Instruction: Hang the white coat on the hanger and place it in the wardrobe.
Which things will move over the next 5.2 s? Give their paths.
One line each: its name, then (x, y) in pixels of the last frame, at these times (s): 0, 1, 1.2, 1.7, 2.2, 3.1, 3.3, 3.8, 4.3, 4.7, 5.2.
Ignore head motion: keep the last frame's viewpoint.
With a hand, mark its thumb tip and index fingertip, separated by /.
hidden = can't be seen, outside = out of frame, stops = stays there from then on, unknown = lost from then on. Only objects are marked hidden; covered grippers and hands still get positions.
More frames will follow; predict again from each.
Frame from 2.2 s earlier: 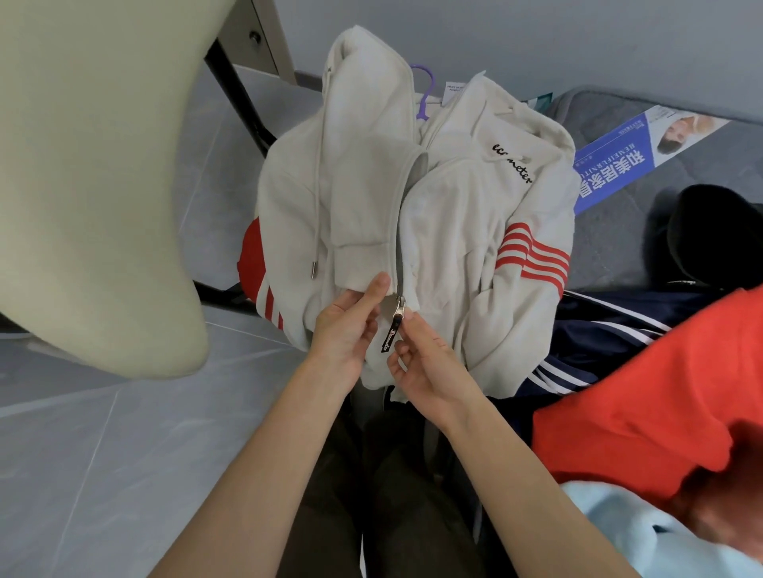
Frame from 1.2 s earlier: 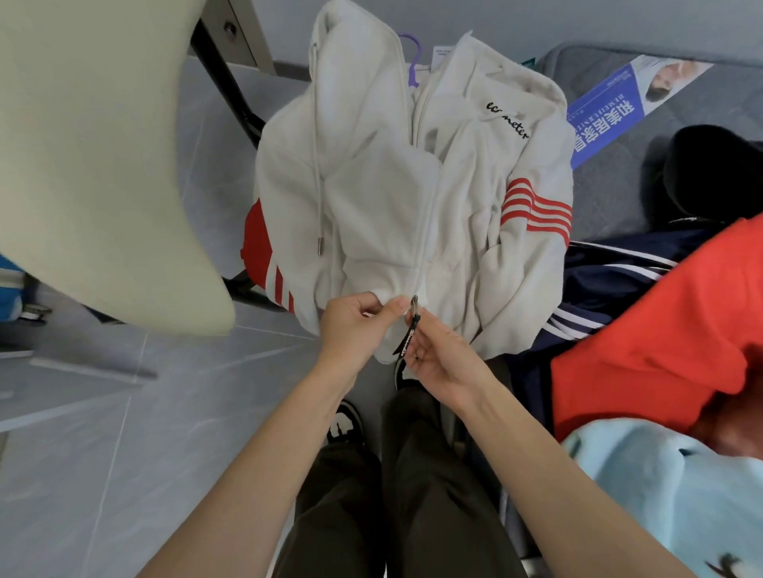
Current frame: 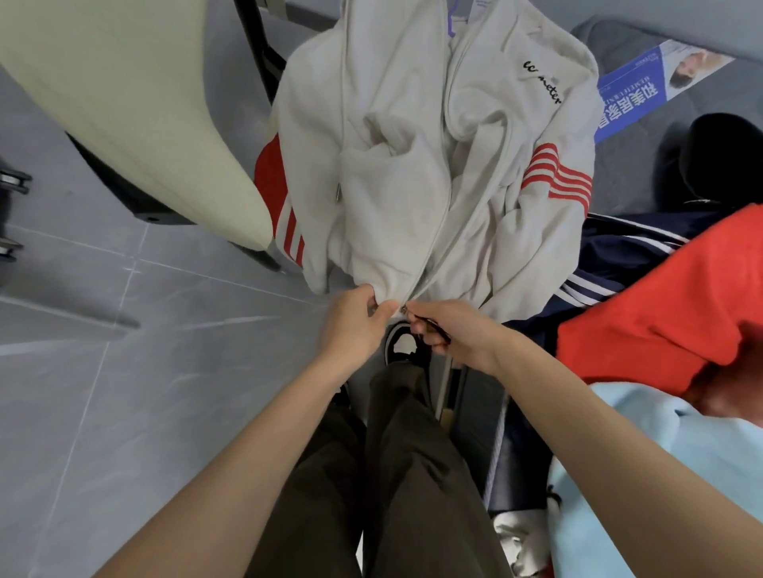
white zip hoodie with red sleeve stripes: (429, 155) (424, 181) (425, 185) (421, 184) (423, 171) (432, 139) (432, 142) (436, 153) (433, 143) (430, 144) (429, 151)
left hand: (394, 298)/(380, 313) (401, 325)/(394, 324) (400, 338)/(397, 329) (392, 322)/(349, 308) (396, 289)/(381, 295) (390, 241)/(375, 256) (381, 256)/(364, 271) (383, 253)/(380, 267) (398, 238)/(398, 262) (370, 261)/(380, 280) (365, 265)/(377, 283)
right hand: (404, 305)/(407, 321) (404, 319)/(409, 336) (418, 297)/(424, 313) (413, 263)/(422, 284) (429, 212)/(431, 228) (396, 235)/(408, 255) (388, 240)/(400, 267) (374, 204)/(398, 213) (382, 188)/(408, 193) (379, 193)/(405, 207) (407, 211)/(393, 209)

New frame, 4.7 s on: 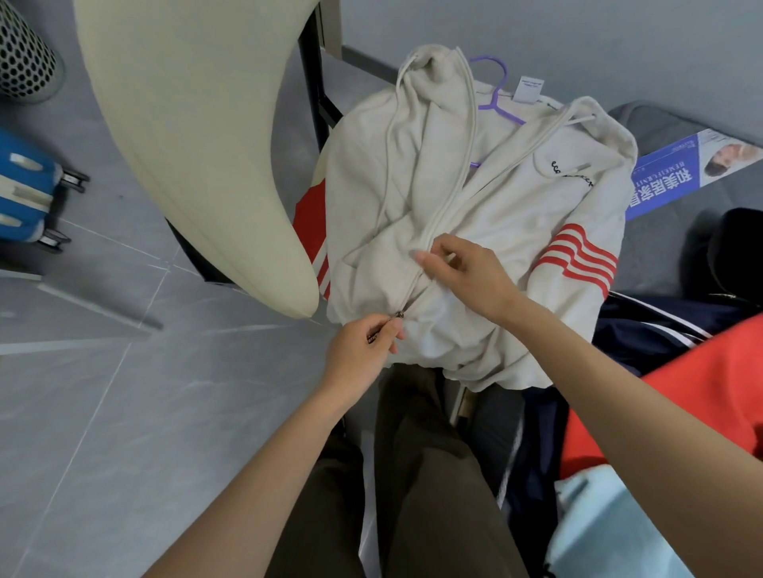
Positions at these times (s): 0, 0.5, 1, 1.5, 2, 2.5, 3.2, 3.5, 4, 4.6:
white zip hoodie with red sleeve stripes: (467, 220) (465, 225) (465, 221) (470, 227) (471, 220) (491, 205) (493, 198) (474, 206) (492, 185) (563, 271)
purple hanger: (494, 106) (494, 106) (494, 106) (494, 106) (494, 106) (494, 106) (494, 106) (494, 106) (494, 106) (587, 81)
left hand: (397, 318)/(404, 337) (392, 322)/(401, 340) (385, 323)/(387, 354) (407, 323)/(389, 328) (406, 310)/(380, 284) (468, 214)/(456, 216) (503, 135)/(484, 138) (454, 172)/(441, 178) (486, 161)/(459, 155) (535, 242)/(487, 248)
right hand: (413, 258)/(436, 273) (437, 275)/(424, 271) (393, 321)/(394, 316) (409, 305)/(404, 305) (486, 170)/(482, 175) (519, 114)/(511, 114) (528, 95)/(518, 105) (503, 117)/(495, 125) (523, 90)/(530, 104) outside

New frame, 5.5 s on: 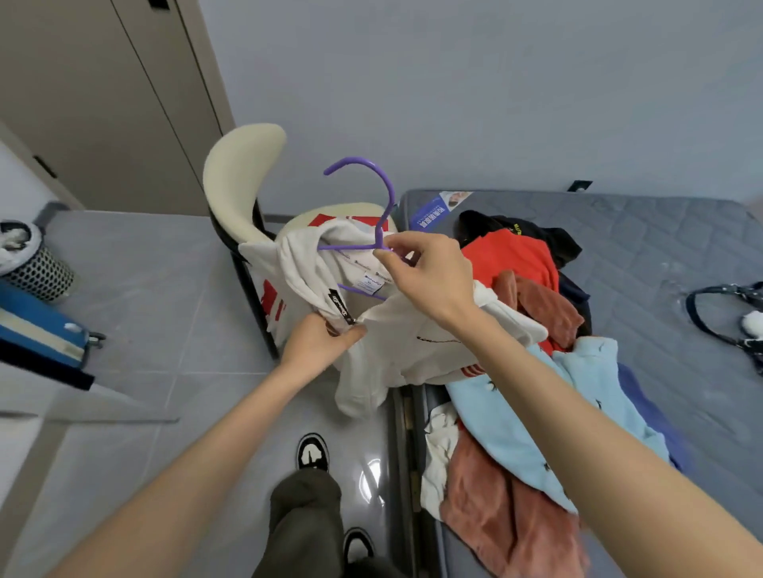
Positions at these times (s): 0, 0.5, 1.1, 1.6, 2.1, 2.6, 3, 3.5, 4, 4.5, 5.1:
white zip hoodie with red sleeve stripes: (387, 334) (220, 535) outside outside outside outside outside outside outside outside outside
purple hanger: (379, 243) (209, 332) outside outside outside hidden outside outside outside outside hidden
left hand: (363, 329)/(346, 341) (183, 433)/(171, 437) outside outside outside outside unknown
right hand: (378, 246)/(376, 249) (151, 369)/(198, 392) outside outside unknown

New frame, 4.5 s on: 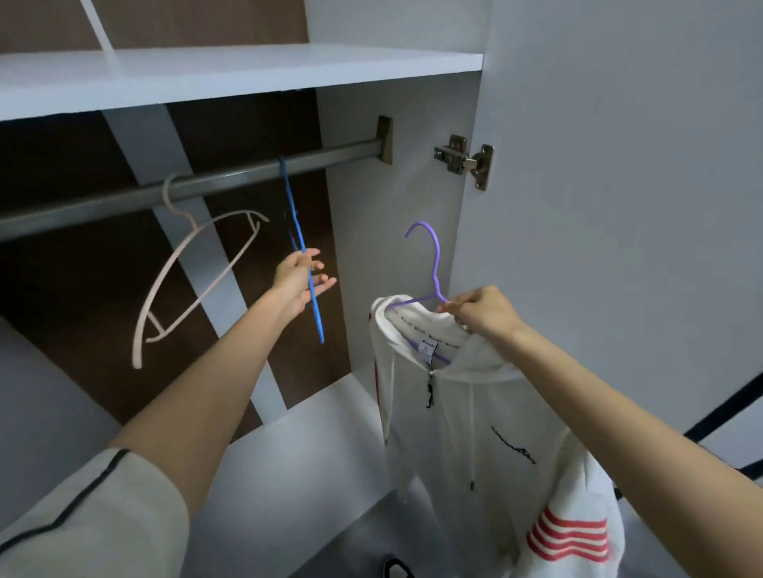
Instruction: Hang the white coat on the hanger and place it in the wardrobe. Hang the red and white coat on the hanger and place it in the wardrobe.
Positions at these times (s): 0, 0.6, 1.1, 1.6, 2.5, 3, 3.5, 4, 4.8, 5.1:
white zip hoodie with red sleeve stripes: (483, 447) (384, 321) (339, 311) (361, 333) (525, 508) stops
purple hanger: (438, 297) (344, 174) (322, 200) (320, 201) (384, 261) hidden hidden hidden hidden hidden
blue wire hanger: (303, 262) (263, 263) (267, 254) (287, 266) (287, 266) hidden hidden hidden hidden hidden
left hand: (312, 263)/(322, 256) (276, 256)/(280, 252) (274, 246)/(264, 239) (291, 250)/(283, 225) (752, 568)/(754, 527) outside outside outside outside outside
right hand: (441, 308)/(441, 318) (347, 187)/(349, 197) (327, 219)/(325, 217) (353, 235)/(342, 230) outside outside outside outside outside outside

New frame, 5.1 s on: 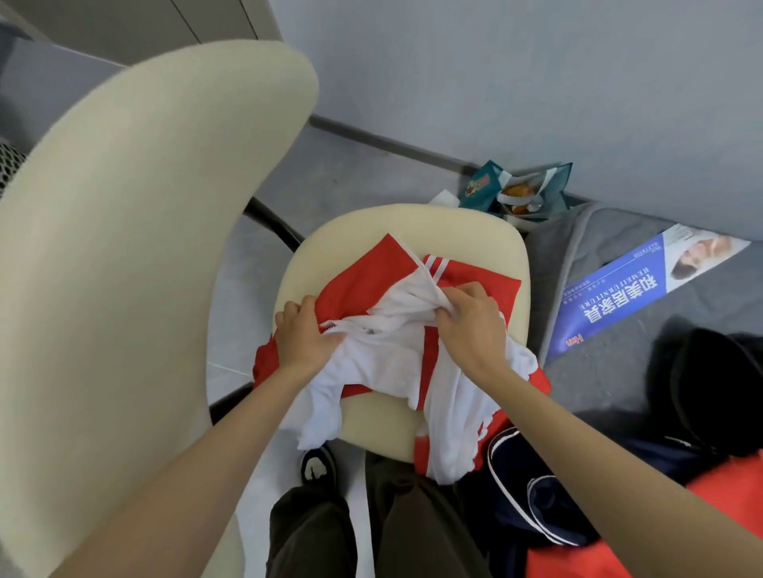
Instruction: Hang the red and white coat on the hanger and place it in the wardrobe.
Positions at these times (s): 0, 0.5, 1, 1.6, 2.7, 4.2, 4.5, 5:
red and white jacket: (393, 340) (394, 367) outside outside outside (430, 366) (429, 376) (429, 376)
left hand: (343, 330)/(315, 303) (351, 361)/(343, 368) outside outside unknown
right hand: (445, 302)/(435, 291) (464, 369)/(461, 377) outside outside unknown

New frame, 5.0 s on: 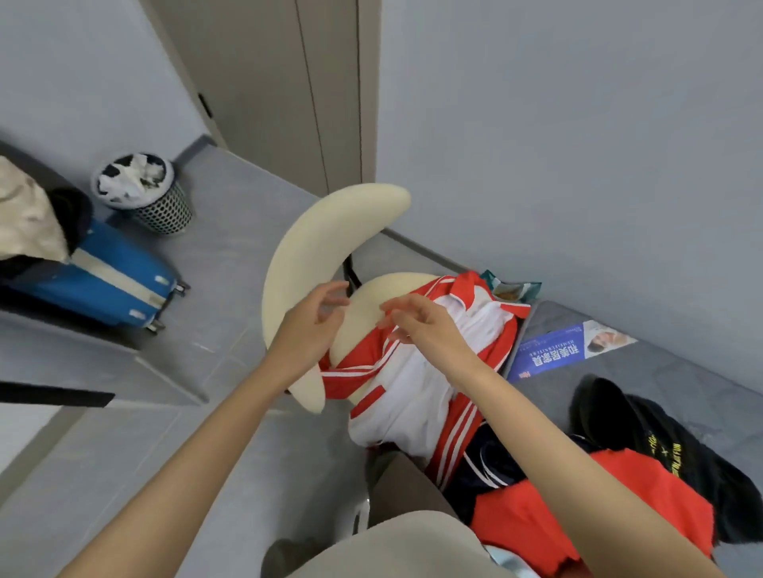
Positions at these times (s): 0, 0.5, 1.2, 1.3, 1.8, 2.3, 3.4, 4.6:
blue wire hanger: hidden hidden hidden hidden hidden outside outside (446, 540)
left hand: (340, 306)/(349, 282) outside unknown
right hand: (396, 316)/(381, 312) outside unknown

